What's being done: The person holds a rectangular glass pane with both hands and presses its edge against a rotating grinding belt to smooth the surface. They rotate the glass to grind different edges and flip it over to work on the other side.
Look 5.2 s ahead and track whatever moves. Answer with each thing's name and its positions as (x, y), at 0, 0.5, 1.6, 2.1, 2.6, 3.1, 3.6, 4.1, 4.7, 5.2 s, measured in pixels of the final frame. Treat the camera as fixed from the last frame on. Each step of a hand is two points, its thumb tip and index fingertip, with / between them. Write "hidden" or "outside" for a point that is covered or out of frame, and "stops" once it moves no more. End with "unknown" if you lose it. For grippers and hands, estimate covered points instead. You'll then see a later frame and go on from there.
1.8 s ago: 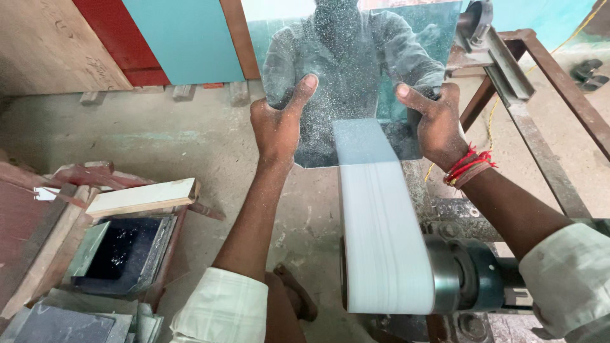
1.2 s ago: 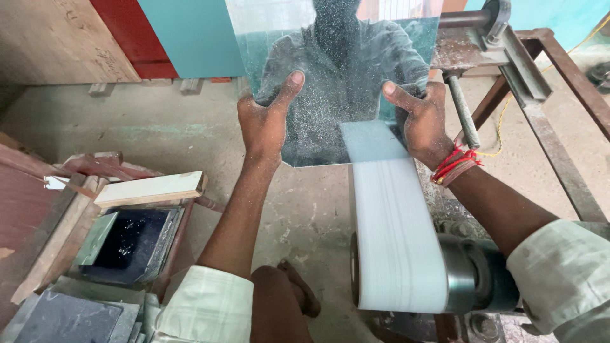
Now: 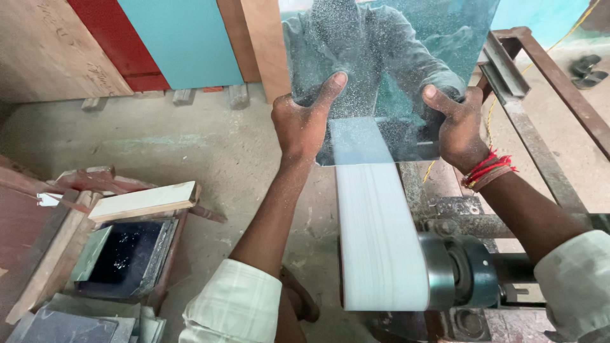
reflective glass pane with cut corners: (386, 65) (412, 65) (332, 66) (329, 62) (328, 55) (372, 57) (411, 66) (385, 67) (340, 66) (330, 66)
left hand: (342, 78)/(336, 88) (362, 82)/(354, 86) (290, 94)/(283, 94) (287, 86)/(280, 85) (287, 78)/(278, 83) (329, 71)/(318, 72) (369, 75)/(359, 86) (345, 72)/(333, 80) (302, 76)/(294, 81) (293, 76)/(278, 99)
right hand: (427, 91)/(425, 93) (452, 97)/(453, 80) (384, 98)/(390, 108) (376, 95)/(383, 107) (381, 92)/(386, 92) (421, 85)/(433, 85) (460, 90)/(459, 72) (435, 85)/(444, 75) (387, 83)/(392, 90) (379, 85)/(375, 73)

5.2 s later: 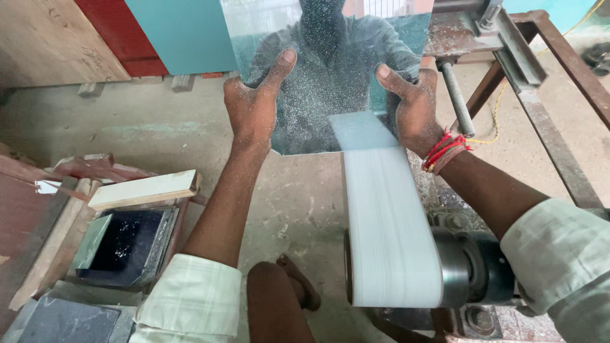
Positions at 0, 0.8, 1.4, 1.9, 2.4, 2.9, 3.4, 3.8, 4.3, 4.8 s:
reflective glass pane with cut corners: (330, 50) (369, 48) (401, 46) (364, 52) (317, 52) (346, 50) (401, 56) (409, 50) (327, 49) (336, 51)
left hand: (291, 60)/(276, 85) (326, 65)/(310, 64) (353, 63)/(345, 73) (325, 65)/(318, 83) (283, 66)/(278, 69) (304, 66)/(293, 65) (351, 75)/(345, 77) (354, 74)/(348, 72) (286, 82)/(280, 79) (295, 63)/(284, 70)
right hand: (380, 69)/(376, 57) (421, 85)/(433, 82) (451, 71)/(461, 67) (420, 68)/(420, 68) (374, 75)/(373, 67) (403, 79)/(411, 68) (449, 90)/(451, 83) (454, 97)/(446, 87) (389, 89)/(388, 86) (387, 74)/(384, 64)

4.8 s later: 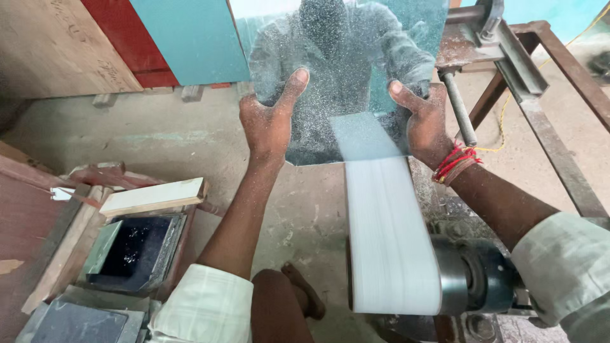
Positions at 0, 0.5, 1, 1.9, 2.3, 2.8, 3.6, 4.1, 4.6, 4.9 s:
reflective glass pane with cut corners: (343, 63) (391, 64) (407, 63) (322, 66) (389, 63) (434, 62) (354, 67) (342, 62) (389, 62) (417, 61)
left hand: (304, 75)/(293, 82) (349, 76)/(335, 101) (355, 83)/(349, 92) (285, 84)/(280, 86) (346, 75)/(335, 100) (382, 75)/(373, 89) (315, 89)/(308, 86) (307, 85)/(287, 84) (346, 77)/(333, 108) (366, 78)/(359, 92)
right hand: (393, 86)/(390, 75) (442, 86)/(444, 83) (454, 105)/(455, 90) (383, 94)/(376, 87) (436, 85)/(438, 84) (479, 92)/(486, 79) (415, 93)/(425, 96) (395, 92)/(394, 98) (434, 92)/(426, 87) (461, 90)/(461, 82)

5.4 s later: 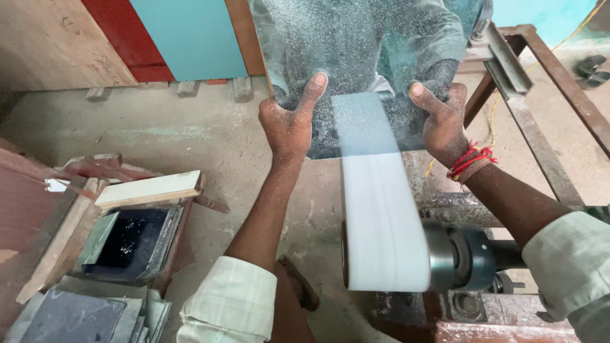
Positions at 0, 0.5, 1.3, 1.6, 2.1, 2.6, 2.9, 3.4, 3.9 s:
reflective glass pane with cut corners: (365, 59) (316, 62) (409, 65) (398, 64) (367, 64) (332, 63) (365, 60) (434, 59) (430, 47)
left hand: (321, 79)/(312, 78) (282, 75)/(270, 84) (354, 83)/(349, 86) (346, 88)/(343, 96) (317, 88)/(315, 92) (287, 85)/(281, 81) (314, 80)/(308, 83) (378, 78)/(367, 96) (370, 71)/(368, 83)
right hand: (424, 101)/(413, 88) (372, 83)/(374, 73) (457, 99)/(464, 77) (452, 101)/(454, 85) (423, 92)/(418, 80) (386, 87)/(387, 87) (415, 87)/(423, 85) (474, 91)/(487, 78) (483, 69)/(492, 81)

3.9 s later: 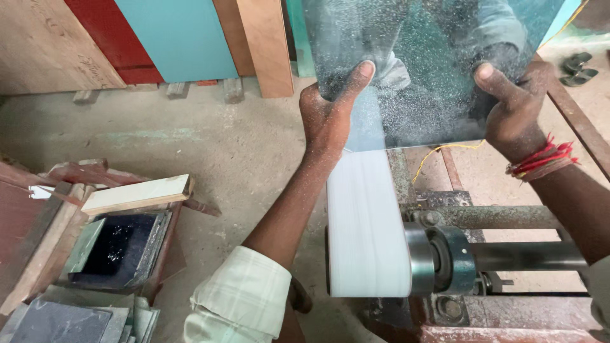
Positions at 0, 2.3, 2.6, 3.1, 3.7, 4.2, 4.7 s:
reflective glass pane with cut corners: (427, 48) (288, 48) (308, 42) (303, 46) (298, 58) (298, 58) (267, 72)
left hand: (368, 71)/(366, 83) (294, 116)/(294, 118) (306, 106)/(303, 109) (303, 110)/(294, 109) (298, 114)/(295, 117) (293, 114)/(292, 115) (277, 128)/(290, 136)
right hand: (479, 71)/(488, 82) (348, 50)/(375, 5) (378, 42)/(410, 5) (379, 52)/(415, 27) (352, 50)/(375, 7) (349, 50)/(371, 9) unknown

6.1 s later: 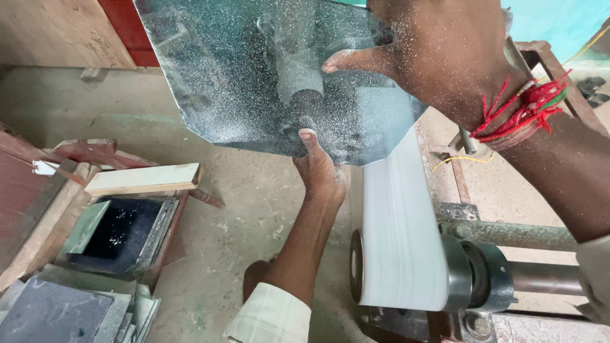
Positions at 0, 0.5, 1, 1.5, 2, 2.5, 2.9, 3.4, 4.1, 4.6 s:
reflective glass pane with cut corners: (282, 72) (273, 81) (272, 84) (272, 84) (284, 74) (288, 74) (293, 72) (288, 75) (432, 82) (462, 99)
left hand: (303, 129)/(308, 127) (300, 135)/(306, 130) (303, 138)/(308, 134) (305, 141)/(312, 129) (304, 134)/(315, 127) (305, 133)/(316, 125) (306, 131)/(318, 126) (303, 135)/(310, 129) (414, 77)/(417, 104) (593, 177)/(471, 121)
right hand: (342, 77)/(383, 27) (334, 85)/(370, 27) (334, 88)/(370, 29) (338, 88)/(374, 30) (336, 76)/(371, 23) (336, 73)/(374, 20) (337, 71)/(368, 11) (343, 78)/(384, 28) (486, 52)/(521, 67) (491, 94)/(482, 141)

